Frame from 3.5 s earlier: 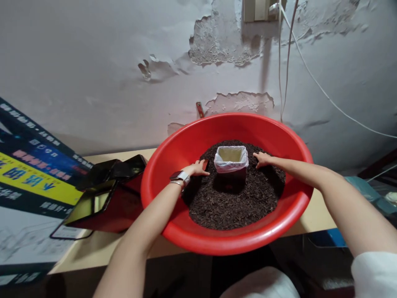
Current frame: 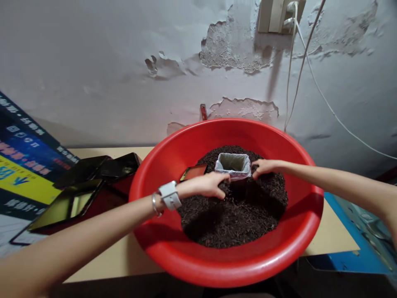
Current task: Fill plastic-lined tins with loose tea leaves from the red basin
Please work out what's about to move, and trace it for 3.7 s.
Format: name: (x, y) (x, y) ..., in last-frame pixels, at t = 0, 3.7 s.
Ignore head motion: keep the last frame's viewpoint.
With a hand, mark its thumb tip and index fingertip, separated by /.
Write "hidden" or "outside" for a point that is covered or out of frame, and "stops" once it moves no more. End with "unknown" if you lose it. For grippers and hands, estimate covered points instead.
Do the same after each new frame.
left hand: (222, 198)/(229, 185) (238, 151)/(234, 147)
right hand: (254, 179)/(250, 172) (235, 161)/(236, 146)

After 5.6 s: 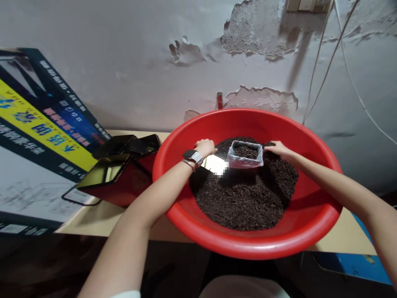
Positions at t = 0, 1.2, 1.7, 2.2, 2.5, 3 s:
clear plastic liner bag: (245, 156) (245, 156) (245, 156) (244, 155) (245, 145) (247, 140)
left hand: (217, 150)/(211, 147) (223, 152)/(218, 150) (233, 148)/(229, 155) (231, 147)/(233, 154) (232, 137)/(227, 137) (225, 134)/(219, 137)
right hand: (263, 150)/(265, 149) (258, 166)/(261, 156) (247, 135)/(247, 131) (252, 144)/(254, 148) (262, 135)/(260, 128) (257, 140)/(264, 142)

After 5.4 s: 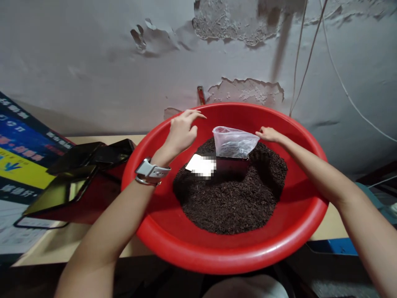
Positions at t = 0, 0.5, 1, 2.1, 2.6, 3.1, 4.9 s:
clear plastic liner bag: (234, 143) (234, 139) (232, 137) (232, 137) (228, 139) (233, 149) (239, 151)
left hand: (195, 127)/(208, 120) (218, 139)/(225, 137) (218, 143)/(219, 120) (209, 131)/(212, 116) (230, 157)/(236, 141) (238, 146)/(238, 143) (245, 150)/(246, 147)

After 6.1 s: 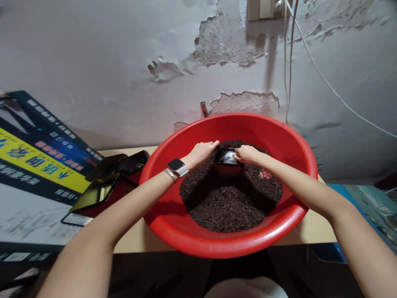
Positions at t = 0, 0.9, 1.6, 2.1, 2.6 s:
black tin lid with gold inside: (215, 152) (230, 150) (229, 156) stops
left hand: (209, 147)/(215, 143) (221, 155)/(234, 151) (224, 146)/(223, 149) stops
right hand: (233, 156)/(238, 157) (240, 142)/(239, 142) (235, 148)/(241, 147) (234, 152)/(232, 151) (235, 151)/(233, 149)

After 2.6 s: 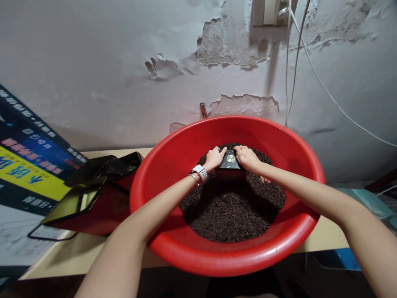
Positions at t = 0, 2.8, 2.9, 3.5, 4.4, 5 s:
dark red tea tin: (230, 171) (367, 259) (365, 250) (367, 234) stops
black tin lid with gold inside: (230, 160) (372, 252) (368, 242) (368, 218) stops
right hand: (237, 153)/(234, 152) (370, 262)/outside (358, 255)/(382, 259) outside unknown

